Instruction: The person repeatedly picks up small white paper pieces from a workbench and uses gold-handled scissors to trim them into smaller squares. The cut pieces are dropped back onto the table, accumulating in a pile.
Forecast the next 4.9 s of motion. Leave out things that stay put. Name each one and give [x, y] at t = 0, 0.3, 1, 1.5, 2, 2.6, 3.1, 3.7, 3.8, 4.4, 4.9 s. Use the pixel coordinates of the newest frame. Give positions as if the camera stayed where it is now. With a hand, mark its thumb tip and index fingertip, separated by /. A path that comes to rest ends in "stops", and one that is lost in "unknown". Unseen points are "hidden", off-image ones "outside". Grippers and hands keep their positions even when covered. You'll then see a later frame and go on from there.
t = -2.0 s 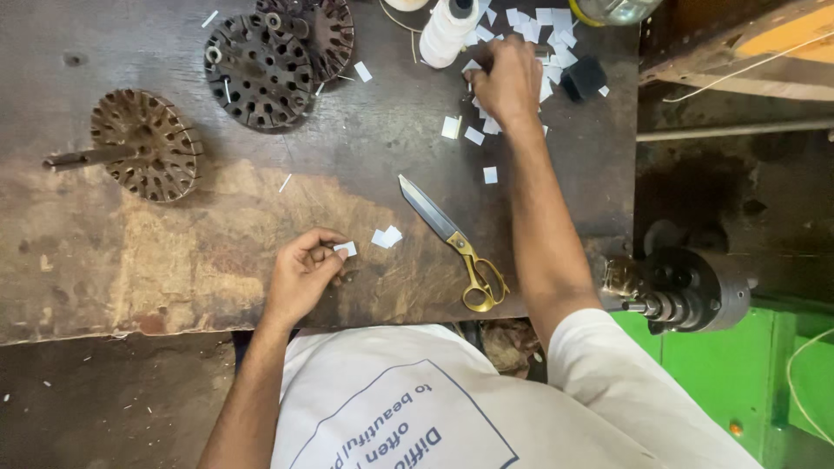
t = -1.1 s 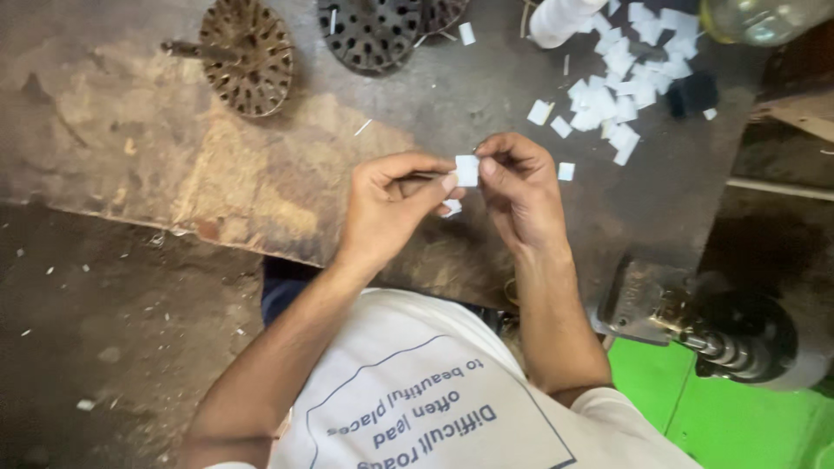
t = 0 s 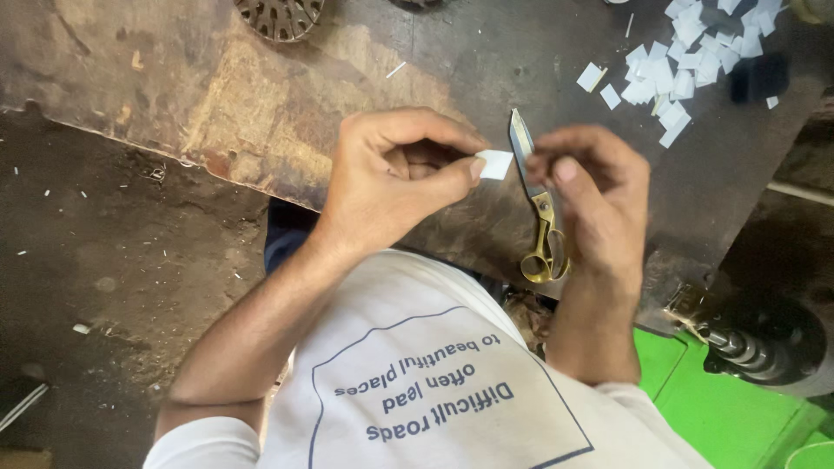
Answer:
gold-handled scissors: [541, 201] [541, 201] [541, 201] [541, 201] [541, 201] [543, 213] [501, 229] [497, 222] [497, 220] [500, 213] [560, 192]
small white paper square: [490, 164] [494, 158] [486, 139] [489, 146] [479, 139] [486, 128] [479, 115] [473, 118] [473, 115] [481, 115] [473, 175]
white paper piece: [498, 164] [502, 148] [501, 127] [502, 135] [492, 130] [499, 115] [493, 97] [496, 93] [496, 91] [497, 98] [477, 181]
left hand: [475, 166]/[479, 147] [479, 165]/[480, 118] [475, 161]/[470, 123] [471, 165]/[467, 135] [463, 150]/[454, 137] [466, 136]/[456, 119] [464, 122]/[451, 104] [457, 126]/[445, 106] [456, 127]/[441, 111] [463, 126]/[455, 108] [467, 179]/[472, 165]
right hand: [550, 171]/[545, 145] [512, 150]/[544, 126] [511, 149]/[541, 130] [510, 152]/[549, 128] [520, 184]/[535, 168] [549, 265]/[556, 239] [548, 316]/[490, 277] [535, 317]/[489, 274] [536, 316]/[489, 273] [481, 280]/[493, 268] [553, 246]/[572, 238]

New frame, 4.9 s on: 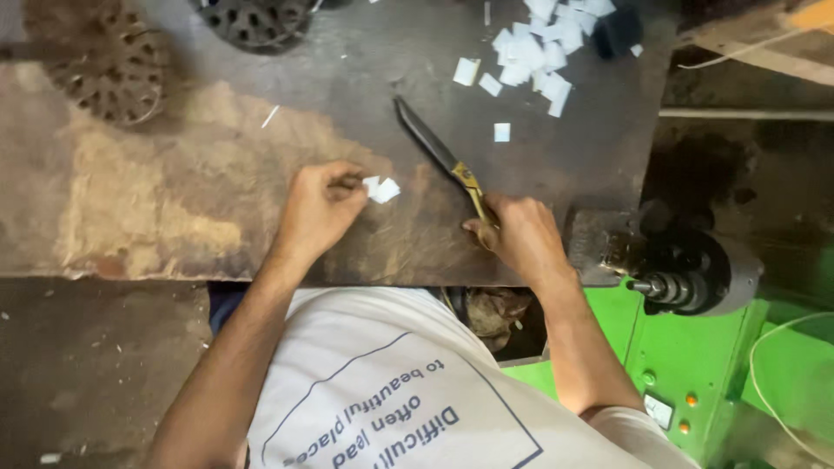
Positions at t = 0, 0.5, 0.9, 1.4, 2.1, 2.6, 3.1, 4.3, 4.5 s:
small white paper square: [369, 186] [356, 177] [342, 182] [349, 190] [355, 188] [356, 186] [361, 185] [340, 146] [338, 141]
left hand: [364, 192]/[365, 176] [348, 182]/[353, 167] [333, 182]/[338, 170] [340, 190]/[345, 177] [344, 194]/[350, 175] [348, 186]/[352, 174] [356, 188]/[361, 173] [338, 158]/[324, 131] [333, 153]/[320, 128]
right hand: [472, 230]/[488, 217] [522, 42]/[533, 17] [550, 78]/[548, 64] [528, 109]/[550, 63] [565, 35]/[569, 18] [544, 2]/outside outside [445, 189]/[447, 161] [471, 228]/[481, 202]

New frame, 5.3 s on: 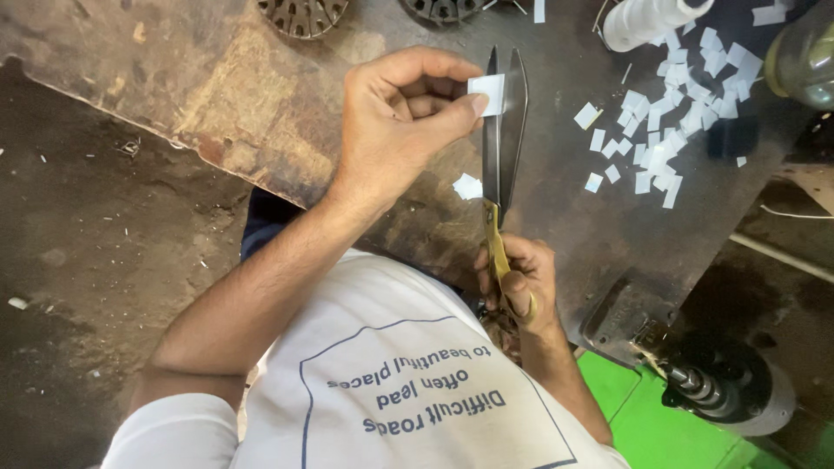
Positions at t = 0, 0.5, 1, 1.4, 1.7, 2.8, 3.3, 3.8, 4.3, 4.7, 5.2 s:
gold-handled scissors: [493, 208] [486, 203] [571, 129] [552, 65] [587, 46] [615, 73] [565, 163] [498, 226] [492, 216] [487, 211] [655, 72]
small white paper square: [485, 95] [477, 94] [487, 112] [482, 142] [488, 153] [499, 146] [493, 135] [493, 112] [489, 102] [479, 105] [491, 116]
white paper piece: [490, 94] [481, 92] [491, 111] [485, 143] [490, 152] [502, 144] [497, 134] [498, 111] [493, 100] [483, 103] [494, 115]
left hand: [475, 102]/[476, 74] [471, 100]/[471, 73] [482, 120]/[476, 98] [474, 150]/[486, 130] [484, 158]/[484, 144] [485, 163]/[491, 135] [477, 148]/[477, 119] [476, 120]/[474, 91] [472, 113]/[472, 80] [466, 109]/[468, 82] [476, 128]/[473, 105]
right hand: [520, 286]/[479, 266] [474, 263]/[478, 264] [498, 195]/[511, 181] [493, 154]/[509, 132] [504, 136]/[522, 112] [509, 150]/[535, 129] [561, 246]/[523, 226] [514, 308]/[481, 274] [493, 293]/[478, 269] [471, 265]/[478, 265] [515, 148]/[549, 124]

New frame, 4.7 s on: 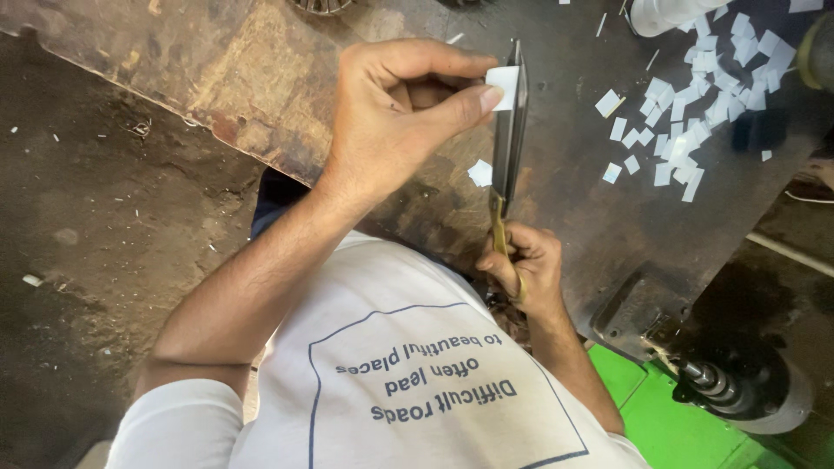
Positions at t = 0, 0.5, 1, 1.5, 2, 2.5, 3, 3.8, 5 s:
gold-handled scissors: [499, 202] [682, 61] [620, 26] [516, 177] [499, 187] [500, 188] [500, 187] [499, 189] [546, 177]
small white paper square: [500, 89] [512, 101] [504, 153] [503, 83] [501, 68] [494, 62] [490, 66] [490, 69] [475, 157]
white paper piece: [504, 87] [515, 100] [508, 154] [513, 82] [509, 67] [502, 60] [498, 63] [498, 66] [512, 165]
left hand: [487, 93]/[490, 64] [496, 114]/[494, 89] [484, 147]/[489, 132] [479, 90]/[478, 63] [473, 74]/[468, 59] [467, 69]/[461, 60] [468, 74]/[460, 61] [466, 75]/[461, 66] [469, 156]/[470, 154]
right hand: [481, 256]/[489, 256] [535, 136]/[572, 112] [527, 136]/[549, 109] [533, 263]/[491, 235] [510, 274]/[482, 244] [512, 277]/[483, 245] [508, 274]/[482, 245] [493, 267]/[483, 246] [716, 144]/[724, 135]

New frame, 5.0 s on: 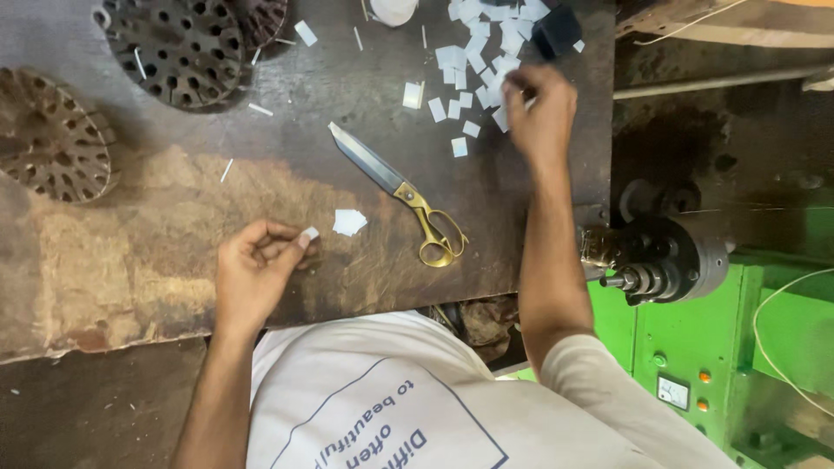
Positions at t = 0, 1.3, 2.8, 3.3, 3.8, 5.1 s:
small white paper square: [309, 234] [322, 236] [327, 230] [326, 237] [312, 232] [272, 300]
left hand: [303, 239]/[303, 235] [320, 241]/[318, 221] [317, 239]/[312, 209] [316, 246]/[317, 219] [295, 238]/[297, 210] [293, 290]/[287, 283]
right hand: [508, 84]/[508, 73] [449, 161]/[442, 129] [347, 238]/[342, 212] [344, 227]/[340, 201] [342, 224]/[342, 208] [303, 283]/[304, 279]

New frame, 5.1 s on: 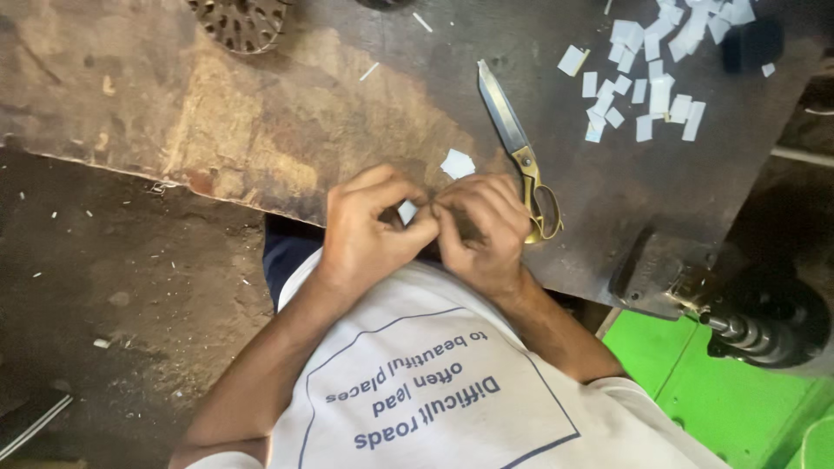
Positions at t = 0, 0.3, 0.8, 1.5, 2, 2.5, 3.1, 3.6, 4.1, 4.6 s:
small white paper square: [407, 211] [378, 184] [380, 186] [384, 191] [387, 206] [399, 228] [389, 207] [390, 198] [390, 190] [390, 181]
white paper rectangle: hidden hidden hidden [433, 182] [428, 200] [426, 225] [430, 207] [433, 191] [422, 201] [434, 159]
left hand: [427, 209]/[425, 201] [401, 173]/[400, 162] [431, 198]/[427, 191] [412, 176]/[412, 176] [418, 203]/[413, 197] [420, 234]/[425, 223] [405, 192]/[401, 190] [417, 197]/[410, 193] [405, 188]/[404, 185] [389, 166]/[387, 150]
right hand: [439, 206]/[445, 202] [456, 184]/[460, 183] [447, 191]/[445, 181] [442, 189]/[447, 169] [442, 193]/[453, 170] [444, 221]/[469, 189] [440, 197]/[485, 191] [437, 196]/[436, 181] [466, 162]/[464, 151] [452, 150]/[453, 132]

